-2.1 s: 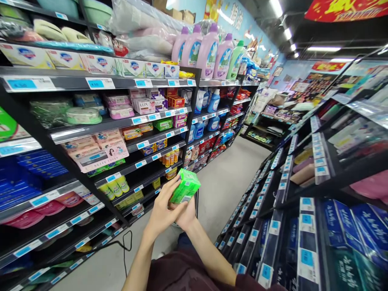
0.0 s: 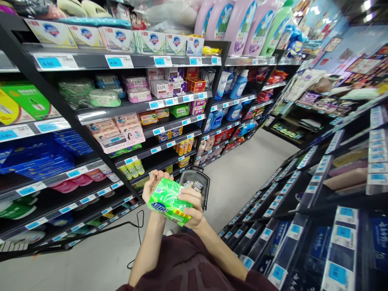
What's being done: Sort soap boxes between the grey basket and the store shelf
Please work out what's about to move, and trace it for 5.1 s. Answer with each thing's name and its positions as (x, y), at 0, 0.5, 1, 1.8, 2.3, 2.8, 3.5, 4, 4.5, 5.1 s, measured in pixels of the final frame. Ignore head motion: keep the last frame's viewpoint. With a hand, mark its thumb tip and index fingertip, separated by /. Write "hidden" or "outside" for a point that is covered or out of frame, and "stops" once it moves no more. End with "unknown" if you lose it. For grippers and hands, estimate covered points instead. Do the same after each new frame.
green laundry soap pack: (172, 201) (174, 198) (180, 184) (184, 184) (182, 186) (180, 186) (187, 181) (197, 185) (197, 193) (189, 200)
left hand: (156, 177)/(156, 177) (151, 176)/(157, 168) (161, 174)/(165, 165) (173, 173)/(175, 167) (181, 180)/(182, 170) (168, 170)/(172, 176) (178, 168)/(181, 172) (188, 176)/(191, 179) (190, 189)/(190, 191) (184, 197)/(184, 202)
right hand: (171, 214)/(186, 210) (170, 208)/(187, 197) (174, 195)/(191, 179) (190, 178)/(191, 176) (192, 178)/(182, 181) (186, 183)/(178, 184) (192, 180)/(189, 180) (200, 180)/(198, 184) (198, 188)/(198, 197) unknown

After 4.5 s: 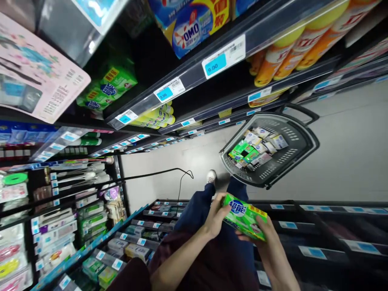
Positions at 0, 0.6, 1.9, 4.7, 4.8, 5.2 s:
green laundry soap pack: (244, 217) (221, 196) (197, 203) (108, 85) (108, 85) hidden
left hand: (231, 205)/(232, 199) (217, 194)/(216, 198) (206, 211)/(203, 189) (200, 204)/(203, 203) (201, 203)/(203, 202) (221, 190)/(223, 189)

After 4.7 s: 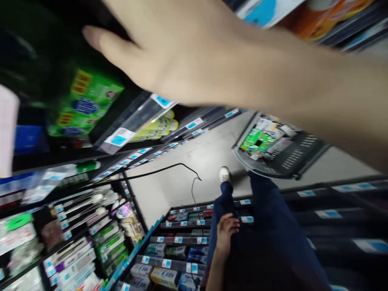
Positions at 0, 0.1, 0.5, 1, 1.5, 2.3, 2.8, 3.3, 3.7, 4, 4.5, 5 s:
green laundry soap pack: hidden hidden (248, 145) (248, 145) (248, 145) (248, 145) (250, 143) (254, 149) (268, 158) (301, 189) (288, 240) outside
left hand: (231, 220)/(231, 216) (232, 218)/(232, 214) (251, 197)/(252, 194) (268, 160)/(269, 156) (267, 153)/(261, 146) (249, 145)/(247, 141) (251, 141)/(248, 139) (256, 142)/(249, 144) (265, 149)/(259, 149) (297, 172)/(281, 165) unknown

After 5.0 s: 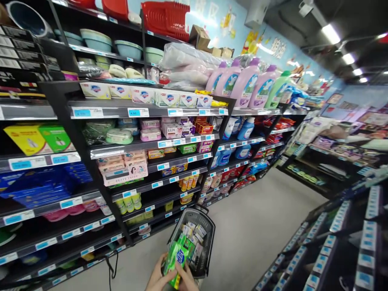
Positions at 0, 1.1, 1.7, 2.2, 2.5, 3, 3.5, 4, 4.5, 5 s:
green laundry soap pack: (176, 260) outside (165, 267) (171, 262) (170, 264) (163, 269) (167, 263) (158, 277) stops
left hand: (176, 268)/(173, 253) outside/(161, 256) (152, 271)/(152, 249) (157, 271)/(155, 248) (156, 274)/(153, 250) (151, 272)/(150, 249) (157, 270)/(159, 255) outside/(144, 255) outside/(145, 255) outside/(148, 259)
right hand: (178, 262)/(175, 255) (175, 275)/(167, 280) (174, 271)/(170, 261) (179, 259)/(174, 259) (178, 261)/(172, 257) (172, 268)/(171, 257) (170, 289)/(183, 248) outside/(169, 262) outside/(170, 271) outside/(173, 267)

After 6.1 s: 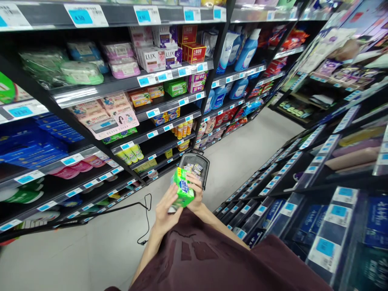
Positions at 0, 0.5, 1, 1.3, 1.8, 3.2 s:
green laundry soap pack: (183, 188) (183, 187) (184, 188) (174, 186) (171, 189) (171, 192)
left hand: (183, 207)/(177, 196) (189, 215)/(198, 212) (186, 205)/(188, 199) (178, 197)/(165, 182) (164, 196)/(158, 183) (170, 201)/(161, 185)

